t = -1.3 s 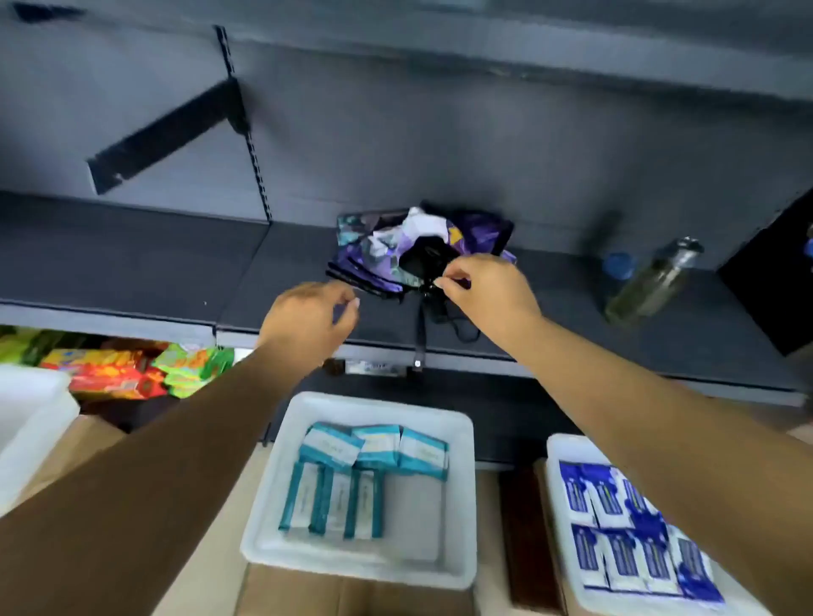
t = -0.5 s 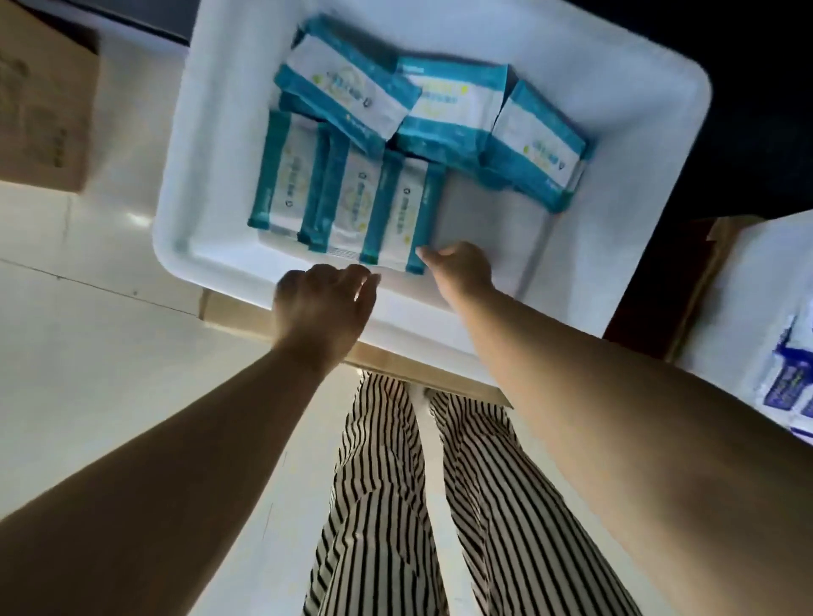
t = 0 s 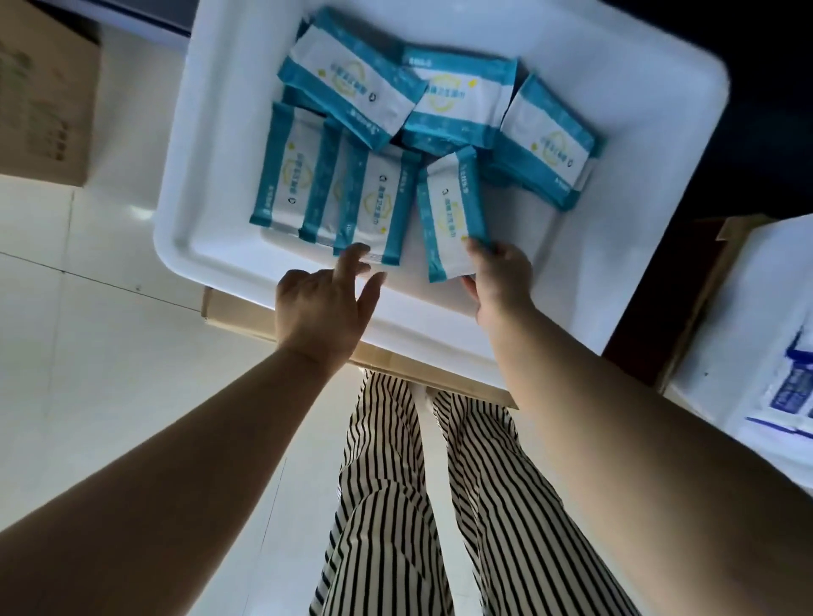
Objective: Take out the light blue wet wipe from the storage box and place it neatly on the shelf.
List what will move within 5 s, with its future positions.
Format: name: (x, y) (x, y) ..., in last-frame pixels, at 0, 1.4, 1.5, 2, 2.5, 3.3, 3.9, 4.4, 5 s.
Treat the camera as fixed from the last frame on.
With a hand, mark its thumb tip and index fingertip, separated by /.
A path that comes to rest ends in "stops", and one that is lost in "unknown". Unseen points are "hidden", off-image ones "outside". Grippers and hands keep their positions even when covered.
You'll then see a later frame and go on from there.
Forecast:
light blue wet wipe pack: (452, 213) (575, 213) (623, 200) hidden hidden hidden hidden hidden hidden
light blue wet wipe pack: (377, 206) (442, 238) (443, 230) hidden hidden hidden hidden hidden hidden
left hand: (383, 268)/(366, 250) (440, 230)/(422, 198) (438, 219)/(422, 191) unknown
right hand: (462, 240)/(465, 247) (558, 219)/(559, 217) (589, 213)/(592, 210) unknown

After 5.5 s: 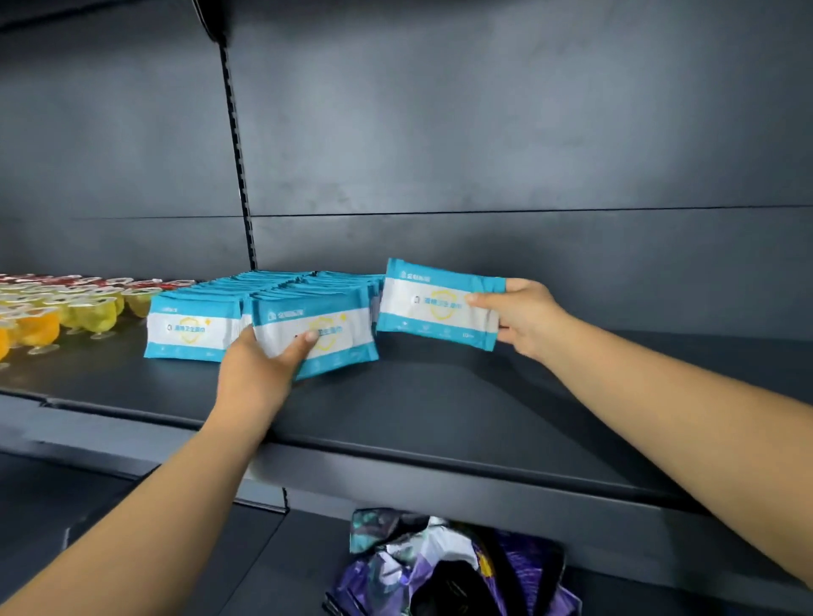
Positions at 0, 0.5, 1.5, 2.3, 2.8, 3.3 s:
light blue wet wipe pack: (318, 330) (313, 342) (398, 325) (435, 310) stops
left hand: (310, 325)/(287, 324) (305, 334)/(273, 323) (347, 339)/(339, 340) (345, 373)/(348, 397) (316, 428)/(334, 408) outside
right hand: (462, 301)/(464, 289) (449, 298)/(457, 291) (431, 322)/(424, 305) (462, 315)/(482, 303) (422, 392)/(439, 358) outside

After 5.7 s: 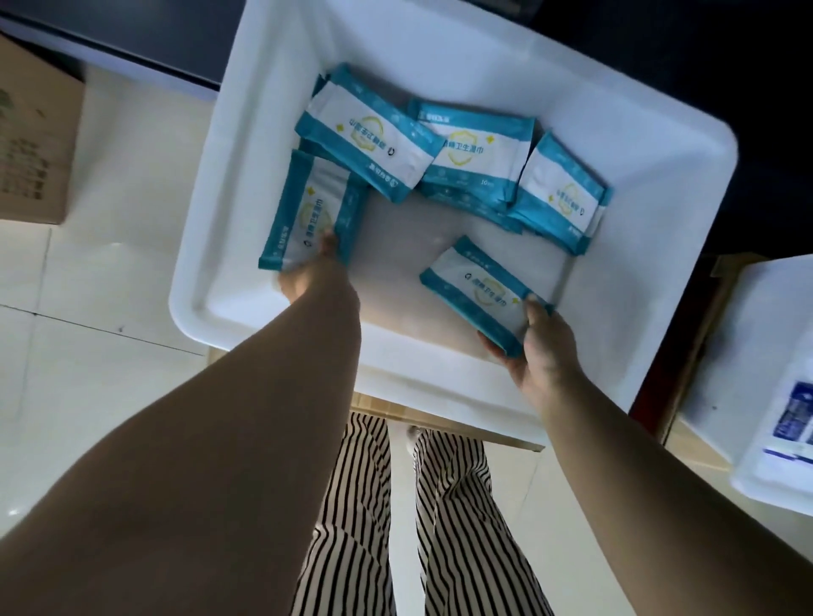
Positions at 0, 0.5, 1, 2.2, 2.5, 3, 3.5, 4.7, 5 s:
light blue wet wipe pack: (486, 295) (710, 234) hidden hidden hidden hidden hidden hidden hidden
light blue wet wipe pack: (311, 213) (287, 159) hidden hidden hidden hidden hidden hidden hidden
left hand: (333, 226)/(318, 257) (235, 129)/(233, 114) unknown
right hand: (527, 294)/(507, 294) (804, 235)/outside unknown

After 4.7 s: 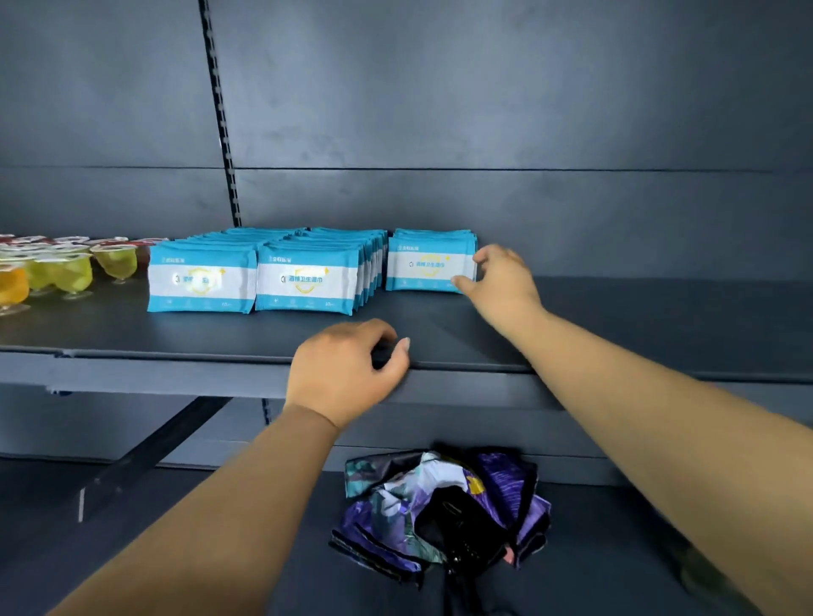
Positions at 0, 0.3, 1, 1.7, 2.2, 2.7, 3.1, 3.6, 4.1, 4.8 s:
light blue wet wipe pack: outside outside outside outside outside outside outside outside outside (569, 596)
light blue wet wipe pack: outside outside outside outside outside outside outside outside outside (401, 563)
left hand: (406, 337)/(395, 344) (302, 508)/(310, 485) outside outside outside outside outside outside outside (426, 604)/(417, 563)
right hand: (456, 272)/(476, 252) (416, 458)/(434, 424) outside outside outside outside outside outside outside outside/(585, 577)

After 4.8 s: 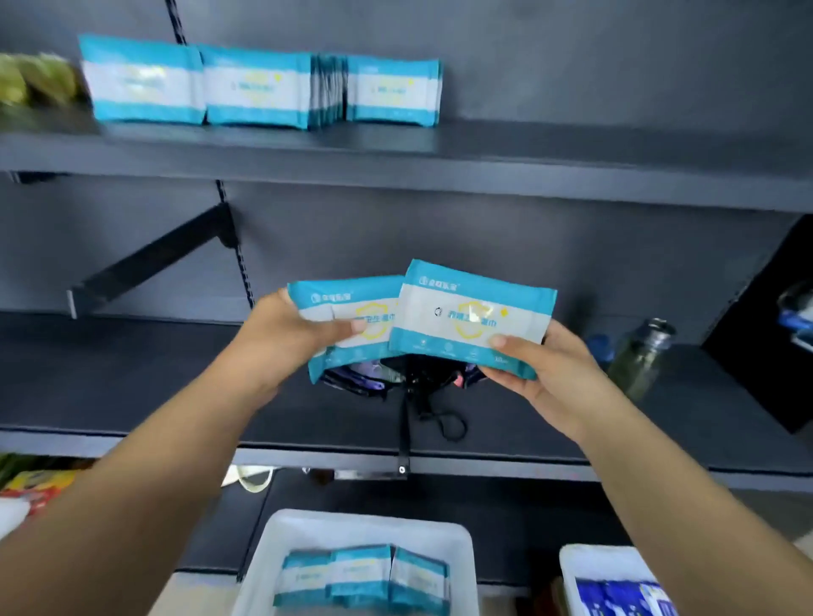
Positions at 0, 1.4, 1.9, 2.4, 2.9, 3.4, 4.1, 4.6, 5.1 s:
light blue wet wipe pack: (473, 318) (393, 91) (394, 84) hidden hidden hidden hidden hidden hidden
light blue wet wipe pack: (349, 320) (272, 72) (295, 78) (352, 67) (388, 88) (388, 91) (388, 100) stops
left hand: (363, 327)/(357, 302) (272, 51)/(217, 40) (292, 59)/(230, 50) (313, 52)/(272, 42) (319, 83)/(312, 145) (314, 82)/(308, 141) (262, 335)/(269, 340) outside outside
right hand: (488, 338)/(489, 312) (414, 105)/(427, 97) (410, 69)/(439, 70) (383, 75)/(379, 54) (407, 92)/(411, 78) (413, 91)/(444, 74) (329, 311)/(342, 311) (391, 592)/(399, 586) (410, 577)/(423, 556)

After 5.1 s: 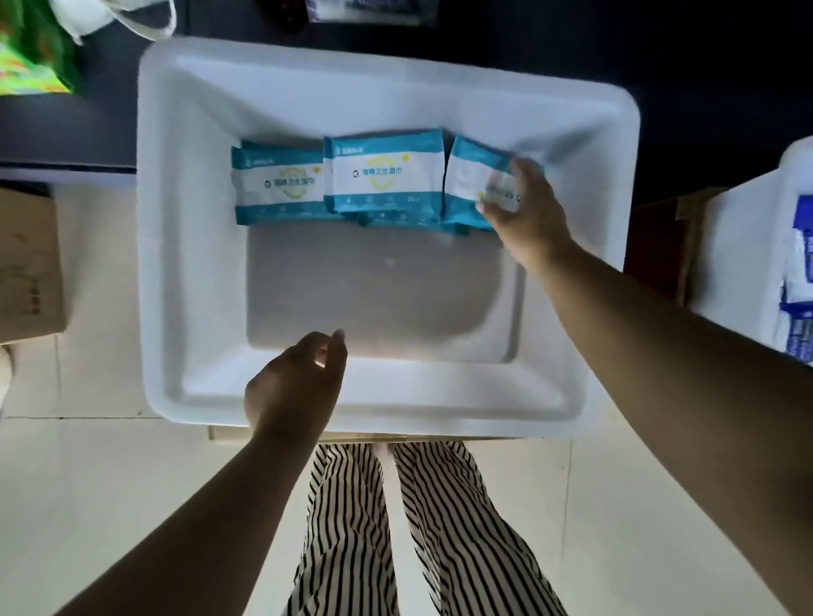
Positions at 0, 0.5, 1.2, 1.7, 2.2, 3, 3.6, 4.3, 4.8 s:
light blue wet wipe pack: (489, 185) (470, 278) (433, 311) (497, 273) (530, 252) hidden hidden hidden hidden
light blue wet wipe pack: (385, 173) (385, 173) (385, 173) (393, 184) (401, 194) hidden hidden hidden hidden
left hand: (333, 326)/(330, 339) (334, 328)/(333, 349) (345, 330)/(339, 356) unknown
right hand: (479, 196)/(502, 164) (466, 264)/(483, 253) (445, 312)/(463, 292) (496, 287)/(505, 271) (530, 260)/(544, 242) unknown

